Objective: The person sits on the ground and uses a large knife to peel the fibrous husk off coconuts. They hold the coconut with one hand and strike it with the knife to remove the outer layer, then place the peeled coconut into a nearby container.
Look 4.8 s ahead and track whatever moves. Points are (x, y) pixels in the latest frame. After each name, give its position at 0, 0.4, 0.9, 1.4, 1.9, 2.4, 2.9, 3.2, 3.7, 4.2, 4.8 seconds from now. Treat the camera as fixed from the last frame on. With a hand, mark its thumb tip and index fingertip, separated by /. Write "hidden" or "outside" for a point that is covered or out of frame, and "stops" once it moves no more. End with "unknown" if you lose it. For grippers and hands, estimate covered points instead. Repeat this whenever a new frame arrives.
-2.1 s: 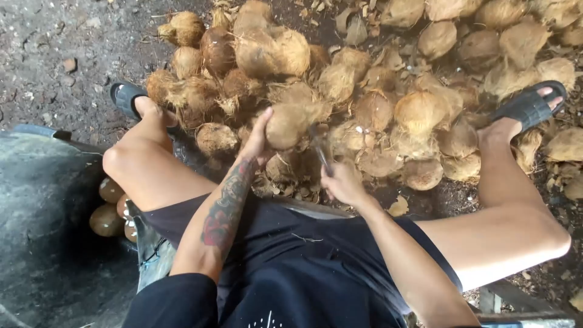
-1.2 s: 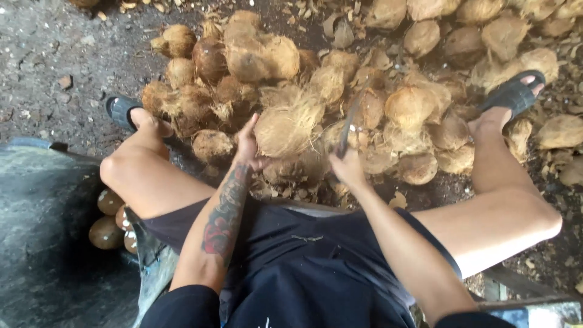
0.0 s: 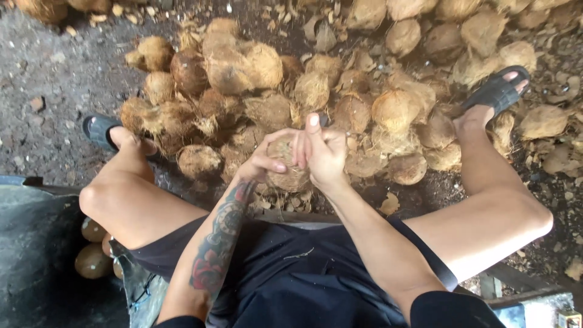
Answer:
brown coconut: (286, 162) (295, 149) (350, 154) (298, 155) (267, 160) (268, 151) (265, 145) (266, 151) (266, 147) (275, 157) (265, 152)
large curved knife: (326, 121) (326, 121) (326, 121) (326, 121) (326, 121) (330, 139) (323, 162) (314, 152) (302, 228) (320, 227) (354, 211)
fibrous husk piece: (308, 151) (332, 149) (415, 86) (575, 83) (442, 116) (448, 114) stops
left hand: (284, 174)/(307, 138) (265, 150)/(298, 109) (334, 151)/(349, 123) (272, 136)/(310, 113) (247, 135)/(260, 141) (253, 131)/(269, 133) (242, 125)/(265, 127) (249, 128)/(264, 132) (252, 132)/(263, 132) (270, 141)/(272, 138) (242, 129)/(268, 132)
right hand: (318, 118)/(307, 158) (403, 31)/(373, 116) (487, 51)/(445, 76) (580, 89)/(581, 85) (436, 121)/(451, 133) (319, 179)/(324, 160) (327, 162)/(329, 164) (326, 185)/(328, 183) (314, 219)/(320, 227) (313, 212)/(319, 218) (321, 201)/(324, 201)

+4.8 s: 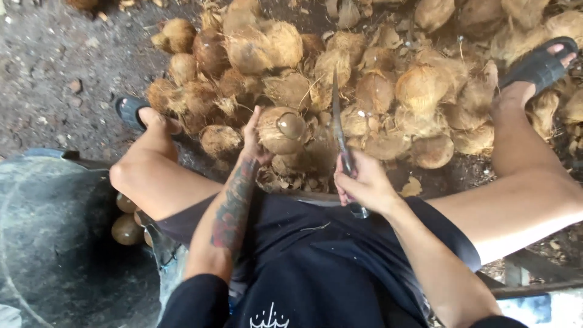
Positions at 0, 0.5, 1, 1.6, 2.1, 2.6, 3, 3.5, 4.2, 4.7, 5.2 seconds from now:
brown coconut: (281, 130) (279, 132) (280, 126) (280, 124) (284, 129) (281, 129) (283, 132) (286, 135) (283, 141) (288, 142) (286, 135)
large curved knife: (340, 135) (331, 160) (320, 164) (332, 163) (323, 169) (323, 156) (378, 132) (346, 152) (421, 183) (395, 126) (331, 151)
left hand: (260, 105)/(286, 110) (261, 107)/(283, 109) (256, 104)/(278, 105) (258, 104)/(280, 101) (269, 107)/(283, 109) (266, 113)/(282, 115) (270, 112)/(283, 114) (271, 111)/(286, 119) (272, 117)/(286, 122) (278, 117)/(289, 121) (271, 115)/(284, 114)
right hand: (334, 178)/(337, 179) (337, 192)/(339, 197) (330, 194)/(332, 194) (331, 193)/(335, 203) (324, 191)/(326, 193) (325, 185)/(325, 189) (335, 185)/(339, 195) (336, 182)/(342, 197) (340, 183)/(344, 192) (345, 189)/(347, 196) (329, 209)/(332, 219)

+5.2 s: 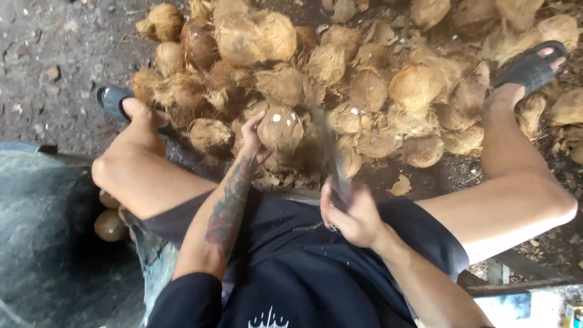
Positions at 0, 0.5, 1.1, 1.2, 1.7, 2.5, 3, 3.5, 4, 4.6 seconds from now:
large curved knife: (330, 153) (334, 154) (324, 151) (362, 139) (336, 150) (382, 182) (446, 168) (377, 126) (334, 148) (366, 132)
left hand: (264, 108)/(277, 107) (256, 101)/(275, 103) (255, 104)/(275, 104) (262, 109)/(273, 109) (261, 105)/(273, 105) (262, 106)/(279, 113) (267, 107)/(280, 111) (259, 101)/(272, 101) (254, 102)/(271, 105) (257, 97)/(278, 103)
right hand: (323, 207)/(326, 217) (329, 186)/(334, 195) (325, 187)/(332, 197) (326, 184)/(331, 201) (330, 181)/(332, 189) (326, 182)/(329, 186) (330, 193)/(334, 195) (335, 179)/(336, 186) (330, 175)/(336, 189) (340, 178)/(340, 182)

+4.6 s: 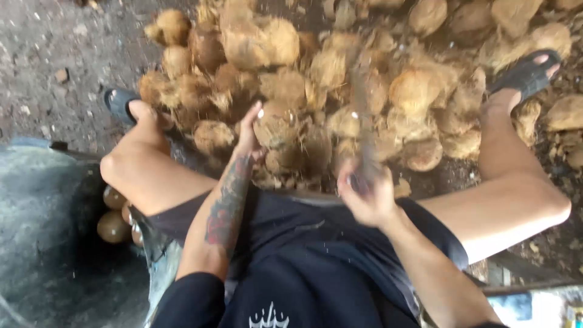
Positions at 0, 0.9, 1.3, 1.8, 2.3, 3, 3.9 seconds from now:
brown coconut: (276, 125) (278, 134) (277, 127) (282, 141) (283, 133) (279, 127) (282, 115)
large curved knife: (363, 132) (326, 165) (309, 177) (306, 164) (318, 159) (312, 163) (322, 142)
left hand: (257, 103)/(278, 108) (264, 109)/(282, 118) (268, 103)/(280, 111) (283, 112)/(287, 123) (271, 110)/(276, 117) (265, 102)/(279, 107) (262, 99)/(279, 100)
right hand: (340, 177)/(340, 182) (330, 189)/(335, 202) (331, 185)/(338, 192) (329, 196)/(332, 184) (316, 191)/(323, 172) (317, 190)/(321, 191) (311, 186)/(313, 185)

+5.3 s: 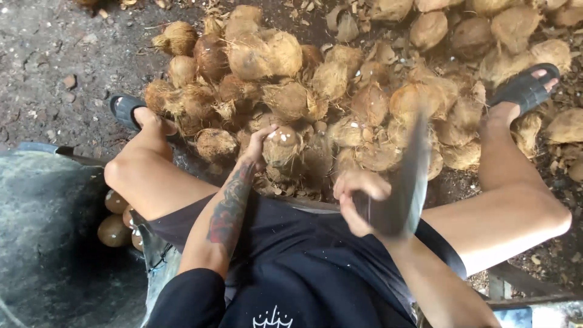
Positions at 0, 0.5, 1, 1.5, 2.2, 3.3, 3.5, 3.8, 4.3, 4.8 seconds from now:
brown coconut: (281, 146) (282, 130) (286, 136) (282, 141) (281, 139) (279, 136) (280, 143) (283, 143) (282, 148) (281, 136)
large curved knife: (405, 187) (333, 151) (314, 171) (370, 196) (311, 165) (405, 275) (313, 172) (339, 165) (329, 169) (322, 176)
left hand: (276, 124)/(286, 132) (264, 118)/(279, 115) (277, 117)/(279, 114) (271, 118)/(281, 122) (265, 116)/(280, 120) (271, 115)/(279, 119) (271, 120)/(282, 120) (266, 119)/(279, 122) (273, 126)/(287, 125) (264, 116)/(280, 116)
right hand: (341, 193)/(344, 192) (317, 195)/(321, 196) (316, 198)/(317, 202) (321, 202)/(325, 201) (316, 200)/(320, 205) (322, 213)/(321, 220) (321, 205)/(323, 209) (325, 197)/(327, 198) (322, 200)/(329, 207) (319, 199)/(321, 195)

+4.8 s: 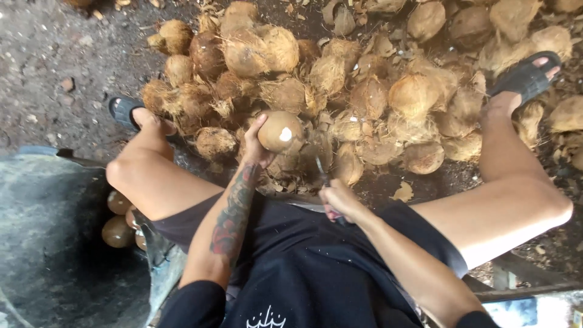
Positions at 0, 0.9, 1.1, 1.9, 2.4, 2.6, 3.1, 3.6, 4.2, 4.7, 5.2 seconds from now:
brown coconut: (280, 132) (279, 132) (280, 131) (276, 146) (275, 131) (271, 126) (288, 129) (272, 130) (277, 141) (273, 136) (273, 127)
large curved knife: (322, 171) (322, 148) (372, 108) (413, 174) (303, 162) (300, 162) (323, 180) (318, 169) (314, 170) (352, 195) (316, 148)
left hand: (263, 112)/(279, 112) (261, 113)/(277, 109) (251, 116)/(275, 113) (263, 122)/(277, 127) (258, 114)/(272, 110) (256, 109)/(269, 105) (290, 132)/(297, 109) (257, 108)/(272, 108) (273, 116)/(279, 125) (258, 114)/(271, 120) (253, 115)/(267, 107)
right hand: (320, 195)/(322, 191) (310, 191)/(316, 196) (322, 174)/(327, 179) (333, 198)/(338, 209) (315, 199)/(319, 195) (306, 206)/(308, 203) (314, 230)/(322, 222) (320, 198)/(322, 203) (322, 194)/(322, 184) (321, 198)/(321, 201) (306, 196)/(311, 200)

